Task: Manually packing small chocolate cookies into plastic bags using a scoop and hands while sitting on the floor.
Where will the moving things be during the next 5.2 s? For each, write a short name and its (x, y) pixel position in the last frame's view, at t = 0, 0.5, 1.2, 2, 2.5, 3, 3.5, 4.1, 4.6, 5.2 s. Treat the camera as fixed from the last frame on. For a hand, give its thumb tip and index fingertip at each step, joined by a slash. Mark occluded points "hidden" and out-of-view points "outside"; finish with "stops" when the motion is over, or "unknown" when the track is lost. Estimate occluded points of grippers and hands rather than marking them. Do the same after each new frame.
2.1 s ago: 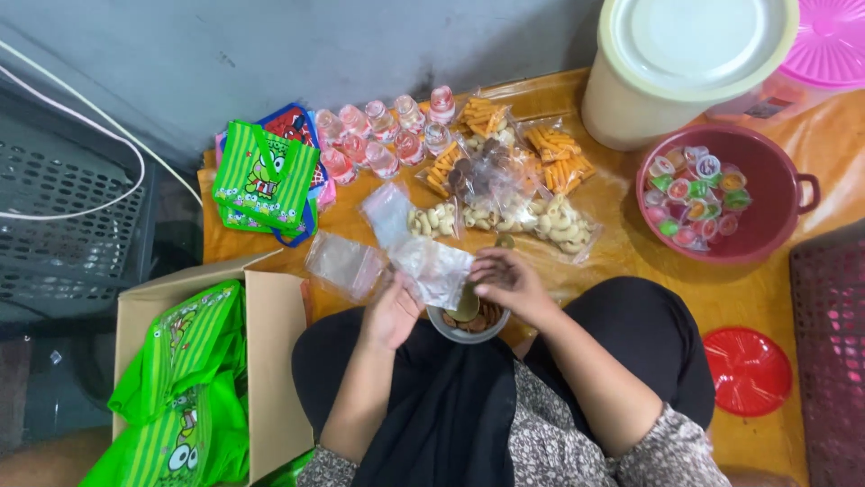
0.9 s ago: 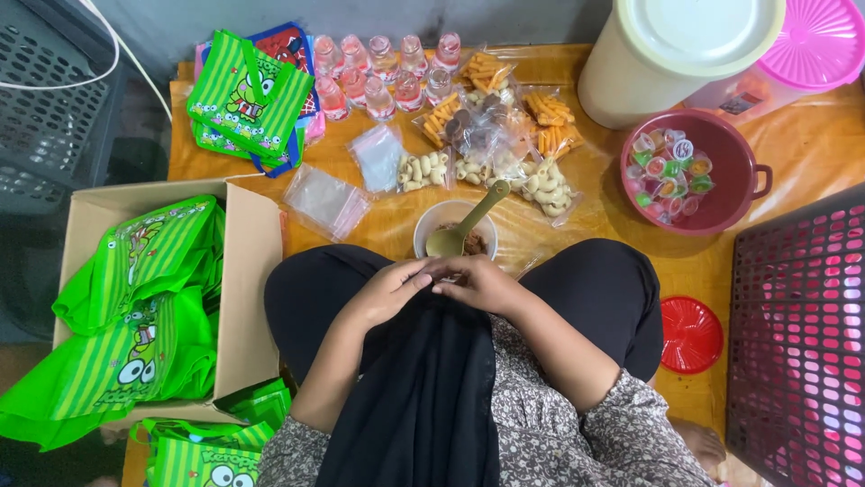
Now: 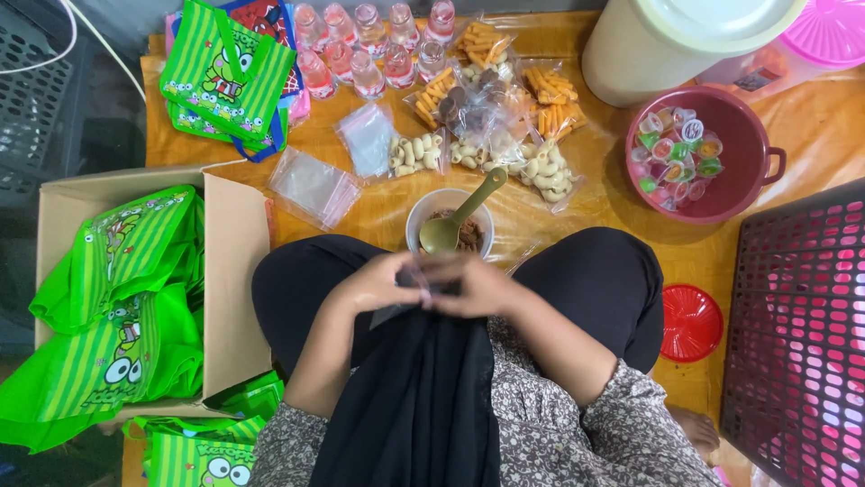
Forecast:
small clear zip bag: (409, 292) (392, 258) (390, 253) (403, 240) (388, 237) (393, 243) (433, 291) (416, 261) (399, 248) (396, 241)
olive green plastic scoop: (461, 214) (453, 227) (464, 228) (481, 210) (466, 225) (431, 252) (459, 237) (468, 228) (465, 224) (445, 231)
left hand: (427, 297)/(429, 262) (408, 249)/(391, 214) (410, 253)/(391, 218) (420, 255)/(400, 215) (409, 246)/(386, 210) (415, 260)/(399, 221) (427, 307)/(432, 278) (427, 281)/(426, 243) (418, 260)/(403, 223) (416, 255)/(394, 218)
right hand: (430, 303)/(427, 282) (463, 221)/(466, 210) (472, 228)/(469, 222) (522, 208)/(514, 207) (481, 228)/(479, 225) (431, 262)/(432, 257) (475, 223)/(468, 228) (486, 203)/(481, 209) (487, 200)/(481, 205) (469, 260)/(463, 250)

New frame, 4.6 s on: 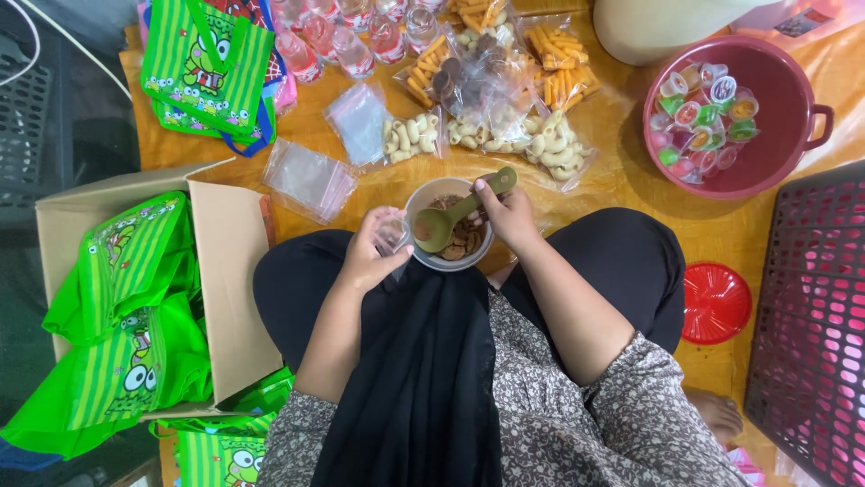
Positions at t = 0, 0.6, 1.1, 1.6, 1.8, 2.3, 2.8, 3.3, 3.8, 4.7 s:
small clear zip bag: (392, 239) (389, 232) (378, 232) (385, 232) (386, 233) (386, 234) (401, 260) (431, 280) (401, 269) (397, 231)
olive green plastic scoop: (459, 211) (433, 231) (450, 228) (440, 232) (437, 236) (433, 248) (453, 234) (457, 230) (465, 215) (459, 228)
left hand: (413, 251)/(395, 212) (410, 245)/(384, 208) (405, 242)/(378, 206) (409, 245)/(384, 209) (409, 245)/(386, 208) (409, 245)/(385, 209) (414, 285)/(413, 240) (432, 302)/(429, 274) (417, 275)/(419, 241) (414, 243)/(385, 202)
right hand: (484, 182)/(478, 187) (460, 259)/(454, 247) (454, 228)/(455, 224) (442, 234)/(441, 230) (436, 239)/(436, 232) (430, 248)/(431, 240) (463, 220)/(453, 223) (474, 208)/(464, 215) (485, 188)/(475, 197) (486, 240)/(472, 237)

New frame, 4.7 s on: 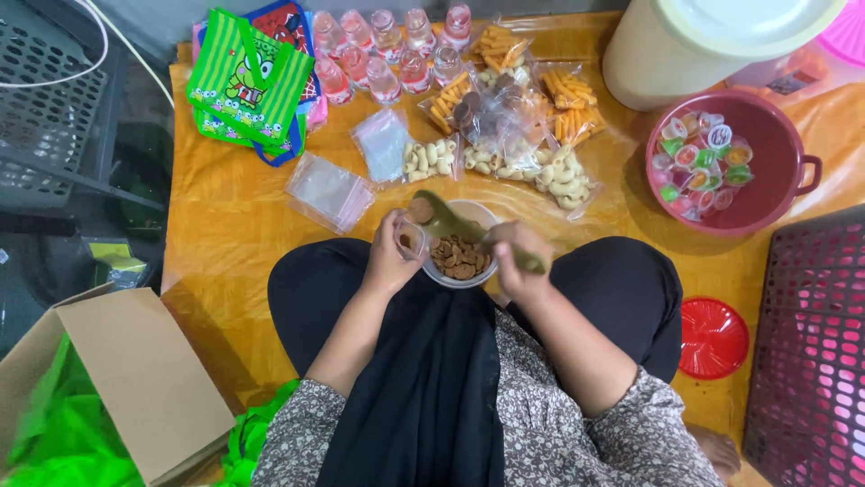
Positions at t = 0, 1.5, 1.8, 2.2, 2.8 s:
small clear zip bag: (409, 241) (395, 232) (398, 230) (388, 229) (390, 228)
olive green plastic scoop: (470, 231) (728, 359) (770, 329) (553, 265) (534, 251)
round red lid: (711, 338) (684, 337) (711, 292) (493, 253) (476, 243)
left hand: (425, 253)/(401, 212) (391, 221)/(394, 197) (399, 224)/(395, 205) (383, 217)/(380, 202) (390, 217)/(381, 202)
right hand: (495, 243)/(481, 241) (676, 337)/(717, 306) (729, 292)/(743, 282) (504, 276)/(497, 270) (480, 288)/(477, 262)

